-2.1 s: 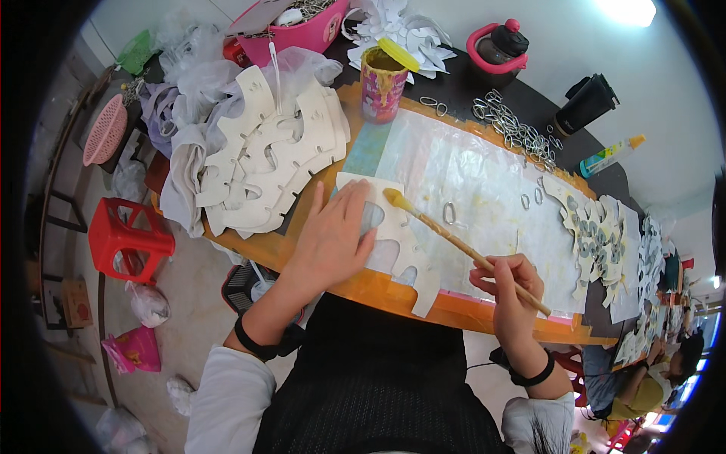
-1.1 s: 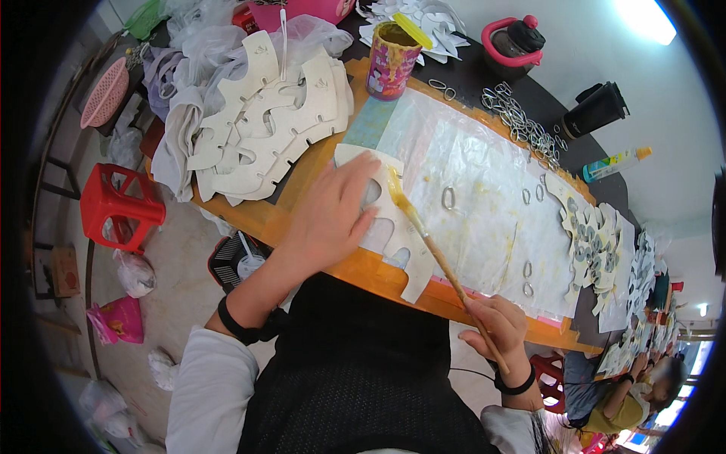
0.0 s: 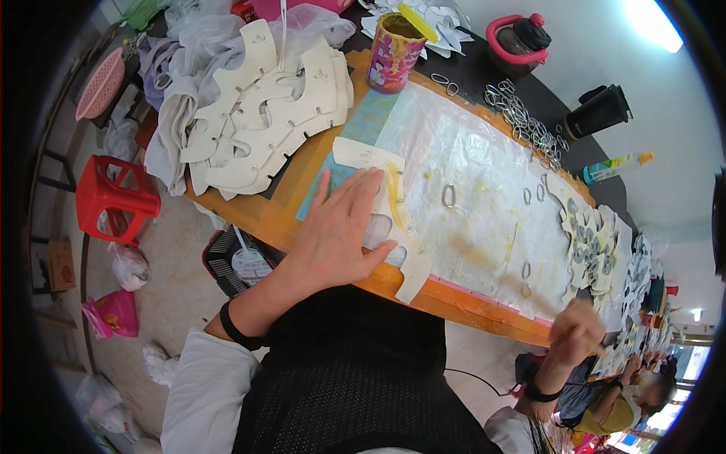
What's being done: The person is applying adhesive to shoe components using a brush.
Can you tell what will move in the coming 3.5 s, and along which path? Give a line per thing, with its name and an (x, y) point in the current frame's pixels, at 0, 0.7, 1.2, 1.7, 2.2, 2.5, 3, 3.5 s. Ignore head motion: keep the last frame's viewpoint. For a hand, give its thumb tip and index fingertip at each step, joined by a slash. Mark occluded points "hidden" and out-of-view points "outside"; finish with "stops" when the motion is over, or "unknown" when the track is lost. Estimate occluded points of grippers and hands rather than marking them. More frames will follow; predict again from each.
long wooden glue brush: (524, 291) (518, 210) (513, 215) (507, 217) (509, 222) (514, 222) (516, 228) (504, 212)
right hand: (568, 329)/(555, 321) (552, 179)/(534, 188) (554, 179)/(535, 191) (547, 184)/(529, 196) (547, 192)/(529, 202) (551, 192)/(532, 204) (555, 200)/(537, 210) (549, 193)/(529, 201)

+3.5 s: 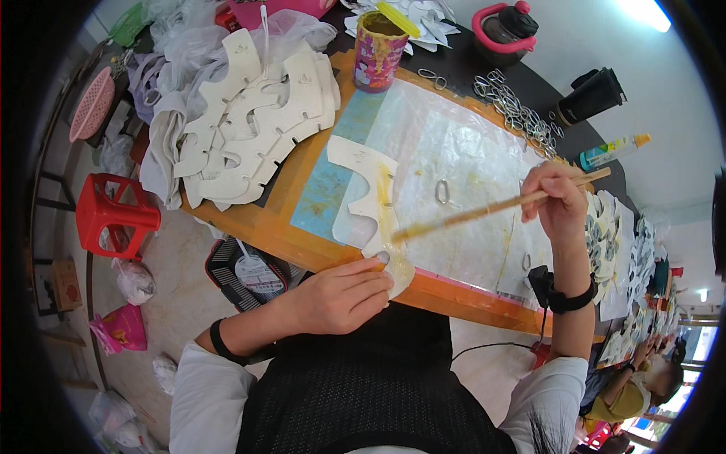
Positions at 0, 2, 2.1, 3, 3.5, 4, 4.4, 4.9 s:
long wooden glue brush: (503, 205) (499, 181) (499, 175) (507, 164) (501, 183) (505, 192) (505, 173) (506, 189)
left hand: (381, 299)/(384, 291) (376, 206)/(376, 162) (376, 204)/(377, 162) (373, 199)/(376, 158) unknown
right hand: (547, 183)/(527, 192) (544, 165)/(525, 165) (544, 166)/(525, 167) (545, 162)/(528, 152) (529, 197)/(517, 187) (542, 201)/(528, 191) (543, 185)/(526, 175) (552, 187)/(534, 181)

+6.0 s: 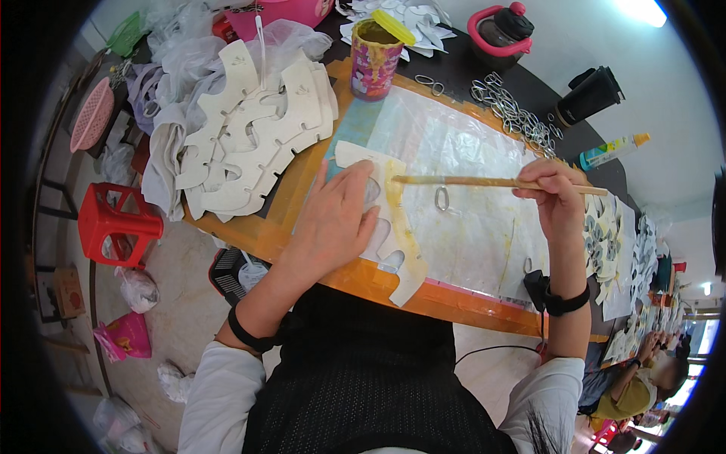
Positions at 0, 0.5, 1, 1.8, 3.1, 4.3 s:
long wooden glue brush: (501, 183) (497, 184) (510, 215) (508, 211) (511, 223) (510, 283)
left hand: (372, 207)/(373, 164) (372, 207)/(372, 164) (372, 206)/(374, 164) (372, 206)/(373, 164) (373, 199)/(370, 163) (386, 292)/(388, 275)
right hand: (547, 182)/(527, 176) (544, 179)/(523, 176) (554, 189)/(538, 196) (556, 186)/(539, 192) (554, 199)/(536, 204) (550, 274)/(531, 275)

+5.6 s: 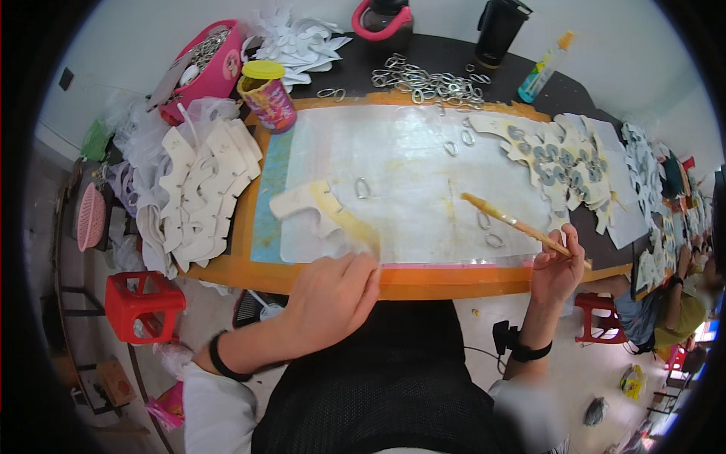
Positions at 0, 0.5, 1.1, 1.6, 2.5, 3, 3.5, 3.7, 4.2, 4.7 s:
long wooden glue brush: (525, 228) (579, 222) (570, 213) (531, 234) (477, 266) (486, 270) (492, 280) (479, 276) (526, 188) (349, 18)
cream scalloped shoe piece: (335, 212) (450, 191) (454, 193) (460, 180) (454, 192) (455, 188) (455, 187) (454, 186) (450, 183) (444, 188)
left hand: (372, 277)/(368, 275) (519, 142)/(503, 169) (486, 152)/(472, 150) (444, 234)/(442, 212) (446, 277)/(440, 251) (446, 272)/(440, 244) (448, 272)/(442, 245) (447, 272)/(440, 246) (449, 272)/(443, 242) (342, 244)/(334, 220)
right hand: (579, 236)/(568, 221) (615, 268)/(602, 256) (599, 259)/(589, 250) (586, 269)/(564, 257) (490, 287)/(494, 280) (504, 286)/(505, 279) (517, 296)/(516, 288) (501, 289)/(502, 282) (594, 265)/(590, 228) (305, 28)/(314, 27)

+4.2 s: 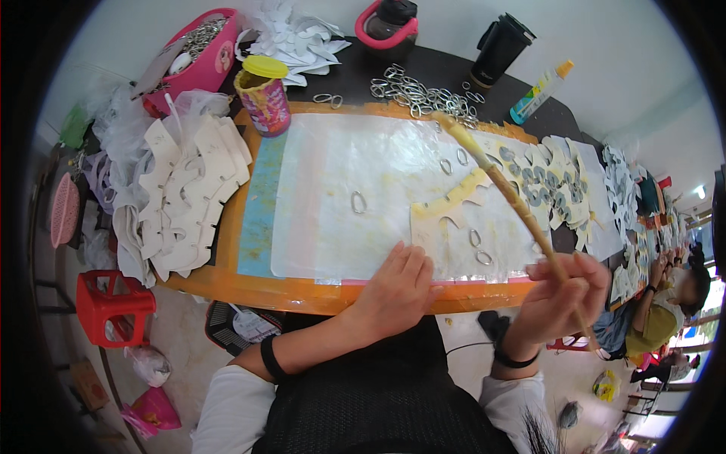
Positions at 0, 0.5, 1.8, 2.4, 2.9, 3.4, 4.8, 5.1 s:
long wooden glue brush: (525, 213) (390, 27) (466, 188) (445, 233) (443, 218) (445, 224) (461, 242) (453, 240)
cream scalloped shoe piece: hidden (200, 200) (316, 224) (321, 233) stops
left hand: (435, 286)/(431, 257) (330, 256)/(324, 231) (372, 294)/(355, 251) (364, 292)/(345, 252) (360, 282)/(333, 234) (360, 286)/(330, 226) (362, 304)/(328, 228) unknown
right hand: (585, 286)/(580, 252) (339, 27)/(345, 28) (523, 186)/(503, 179) (464, 225)/(452, 225) (461, 217)/(448, 209) (477, 214)/(460, 218) (488, 218)/(473, 228) (487, 217)/(472, 226)

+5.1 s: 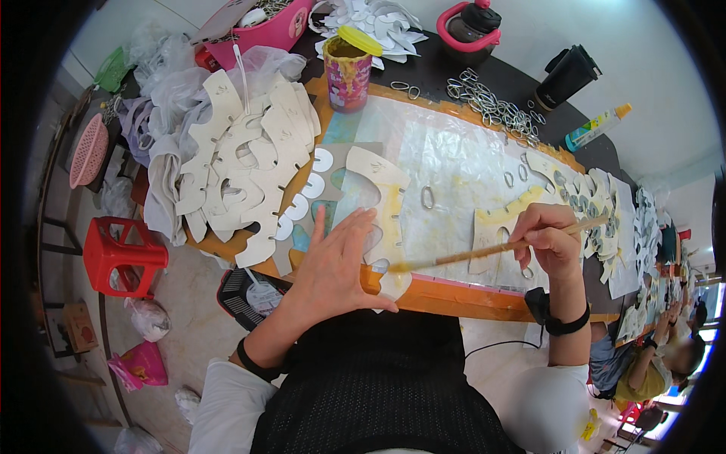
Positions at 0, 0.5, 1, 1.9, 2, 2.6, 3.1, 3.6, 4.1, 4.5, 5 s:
long wooden glue brush: (499, 249) (499, 260) (500, 267) (505, 268) (508, 266) (510, 252) (511, 245) (509, 257) (512, 248) (505, 241) (511, 238)
right hand: (535, 232)/(518, 238) (527, 249)/(525, 249) (529, 253)/(524, 250) (530, 262)/(523, 259) (531, 261)/(524, 258) (537, 243)/(528, 241) (538, 242)/(530, 238) (534, 247)/(526, 244) (539, 240)/(531, 240) (529, 232)/(522, 235) (535, 228)/(525, 230)

